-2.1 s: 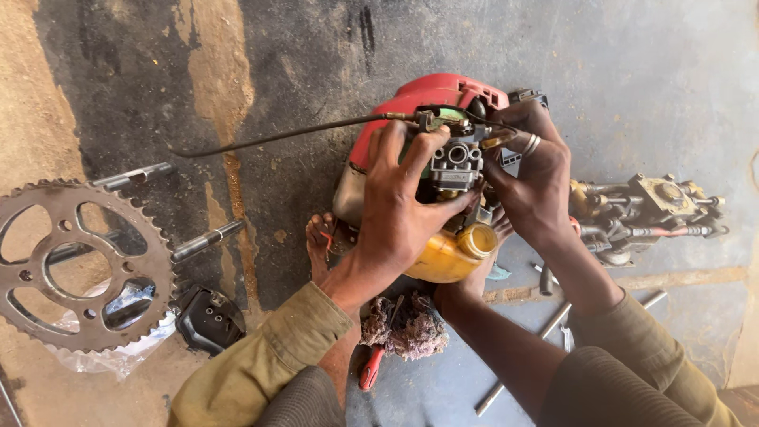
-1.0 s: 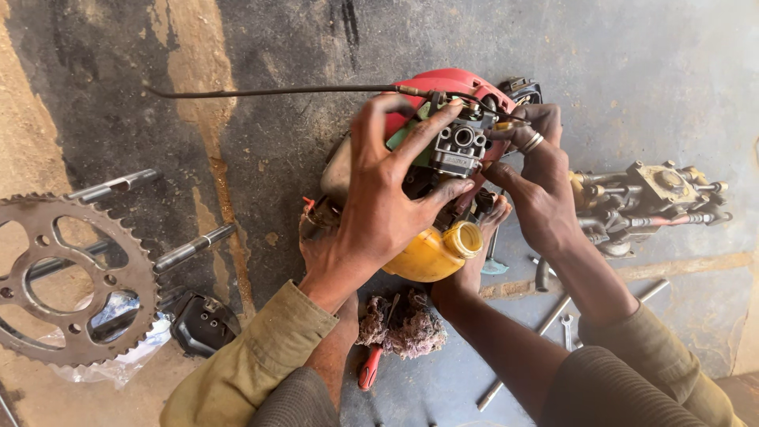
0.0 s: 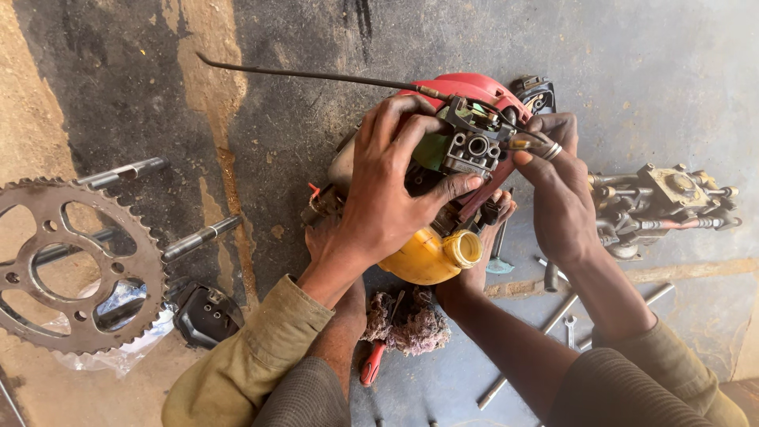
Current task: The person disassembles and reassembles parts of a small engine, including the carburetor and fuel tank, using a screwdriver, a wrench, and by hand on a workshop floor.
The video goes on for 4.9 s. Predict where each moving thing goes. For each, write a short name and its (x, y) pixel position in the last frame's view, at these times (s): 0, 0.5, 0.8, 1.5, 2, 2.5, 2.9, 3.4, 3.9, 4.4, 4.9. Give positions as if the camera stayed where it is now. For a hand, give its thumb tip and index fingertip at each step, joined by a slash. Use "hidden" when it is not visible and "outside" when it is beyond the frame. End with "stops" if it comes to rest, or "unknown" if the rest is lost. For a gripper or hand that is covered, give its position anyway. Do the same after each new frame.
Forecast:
small engine with red cover and yellow fuel tank: (429, 181) (429, 181) (427, 176) (428, 174) (432, 183) (427, 175) (424, 176) (427, 169) (421, 171) (417, 164) (414, 156)
metal carburetor with black throttle cable: (473, 148) (481, 144) (469, 131) (466, 115) (462, 118) (461, 113) (464, 117) (474, 112) (467, 117) (470, 113) (466, 81)
left hand: (481, 188)/(437, 131) (470, 193)/(442, 118) (460, 184)/(432, 115) (460, 171)/(422, 101) (471, 161)/(445, 79) (461, 150)/(446, 80) (464, 146)/(448, 75) (472, 144)/(460, 75) (492, 146)/(466, 75) (495, 144)/(445, 64) (495, 115)/(446, 48)
right hand: (520, 158)/(505, 154) (491, 153)/(504, 131) (476, 148)/(521, 97) (475, 122)/(530, 64) (469, 126)/(484, 84) (464, 130)/(485, 88) (484, 119)/(485, 102) (498, 107)/(503, 101) (489, 122)/(496, 106) (486, 105)/(501, 98) (491, 122)/(497, 85)

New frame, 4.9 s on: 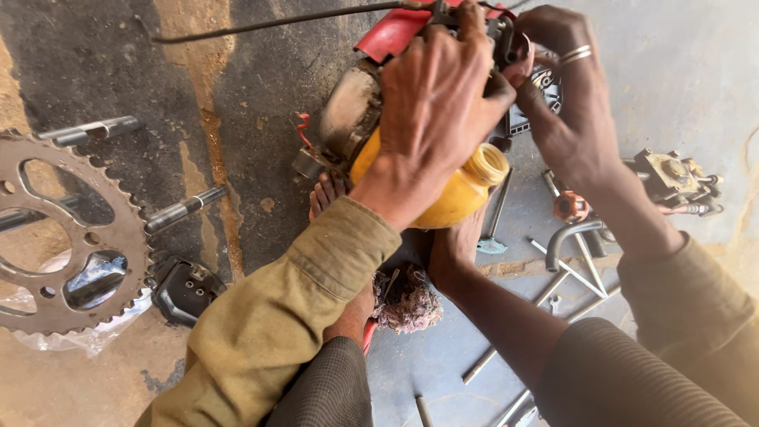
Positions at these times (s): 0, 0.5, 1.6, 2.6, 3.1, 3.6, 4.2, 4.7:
small engine with red cover and yellow fuel tank: (427, 113) (422, 105) (442, 124) stops
metal carburetor with black throttle cable: (480, 36) hidden (407, 56) (408, 68) (408, 60) stops
right hand: (508, 79)/(520, 35) (486, 76)/(513, 46) (475, 64)/(497, 62) (486, 101)/(485, 86) (533, 76)/(531, 41) (499, 63)/(505, 52) (513, 65)/(497, 59) (513, 67)/(497, 55)

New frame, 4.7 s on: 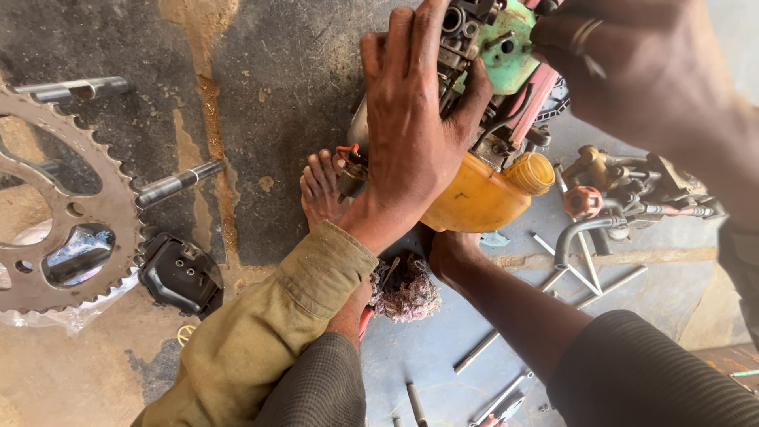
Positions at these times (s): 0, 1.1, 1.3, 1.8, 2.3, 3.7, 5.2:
small engine with red cover and yellow fuel tank: (477, 109) (477, 109) (477, 109) (477, 109) (477, 109) (490, 85) (461, 75)
metal carburetor with black throttle cable: (459, 32) (463, 34) (462, 35) (463, 35) (460, 35) outside hidden
left hand: (484, 59)/outside (489, 62)/outside (487, 62)/outside (484, 63)/outside (485, 61)/outside (548, 22)/outside outside/(445, 1)
right hand: (563, 50)/(547, 35) (548, 50)/(540, 43) (546, 45)/(545, 41) (550, 45)/(558, 57) (546, 38)/(557, 46) (497, 106)/outside (510, 97)/(566, 13)

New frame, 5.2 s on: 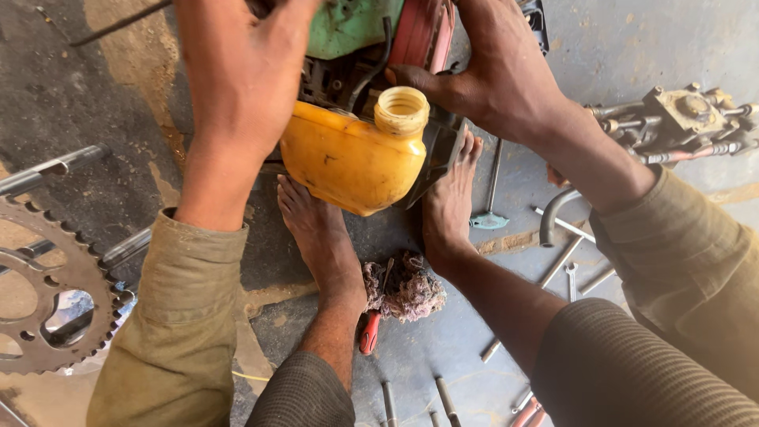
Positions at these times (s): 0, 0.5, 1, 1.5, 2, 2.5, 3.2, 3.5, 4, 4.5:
small engine with red cover and yellow fuel tank: (356, 74) (353, 73) (351, 73) (353, 70) (371, 80) (379, 103) (363, 108) (369, 102) (369, 90) (364, 82)
metal carburetor with black throttle cable: hidden hidden (337, 12) outside outside (397, 26) (380, 26) (375, 12) stops
left hand: outside/(292, 13) (300, 2)/(281, 18) outside (333, 4)/outside (396, 34)/outside (424, 80)/outside (393, 64)/outside (410, 84)/(367, 33) (411, 79)/(372, 33) (412, 79)/(361, 30)

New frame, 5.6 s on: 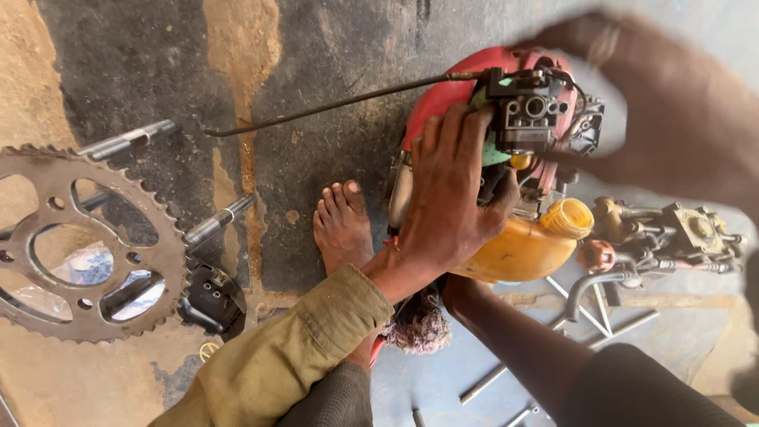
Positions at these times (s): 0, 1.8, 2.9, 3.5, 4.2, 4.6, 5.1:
small engine with red cover and yellow fuel tank: (489, 168) (482, 131) (464, 127) (451, 132) (443, 156) (443, 164) (417, 170)
metal carburetor with black throttle cable: (529, 116) (564, 64) (561, 62) (542, 73) (525, 104) (516, 128) (484, 101)
left hand: (510, 180)/(488, 114) (488, 130)/(515, 96) (393, 108)/(408, 52) (401, 89)/(404, 92) (392, 130)/(408, 129) (390, 146)/(406, 140) (375, 152)/(370, 128)
right hand: (488, 166)/(477, 33) (554, 110)/(562, 65) (541, 103)/(556, 67) (529, 123)/(589, 36) (505, 152)/(537, 75) (487, 161)/(529, 73) (464, 158)/(489, 92)

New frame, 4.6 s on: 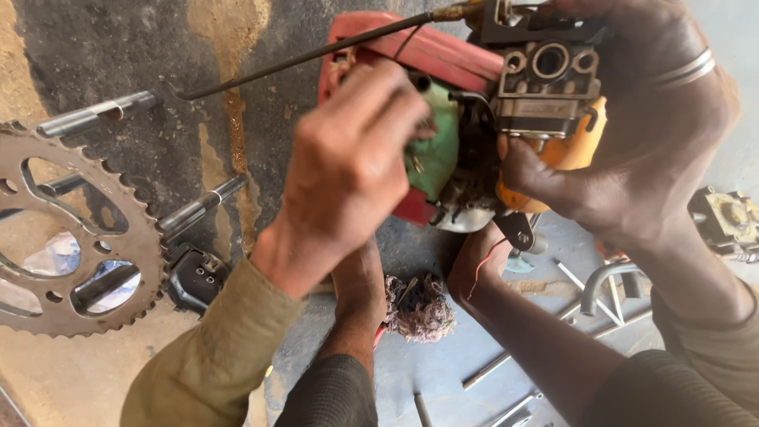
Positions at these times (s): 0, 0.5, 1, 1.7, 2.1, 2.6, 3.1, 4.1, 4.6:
small engine with red cover and yellow fuel tank: (457, 128) (426, 135) (382, 207) stops
metal carburetor with black throttle cable: (546, 83) (505, 56) (418, 180) (419, 157) (376, 170) (390, 144) (390, 145) (393, 141) (396, 146)
left hand: (395, 108)/(414, 100) (377, 113)/(370, 82) (383, 188)/(353, 129) (340, 224)/(335, 186) (334, 194)/(343, 151) (360, 148)/(360, 103) (361, 153)/(358, 96) (362, 149)/(360, 89) (364, 150)/(385, 96)
right hand: (510, 123)/(568, 10) (482, 121)/(515, 38) (434, 224)/(406, 104) (429, 197)/(429, 106) (405, 193)/(404, 113) (410, 164)/(414, 102) (408, 162)/(416, 99) (410, 159)/(425, 99) (420, 163)/(429, 98)

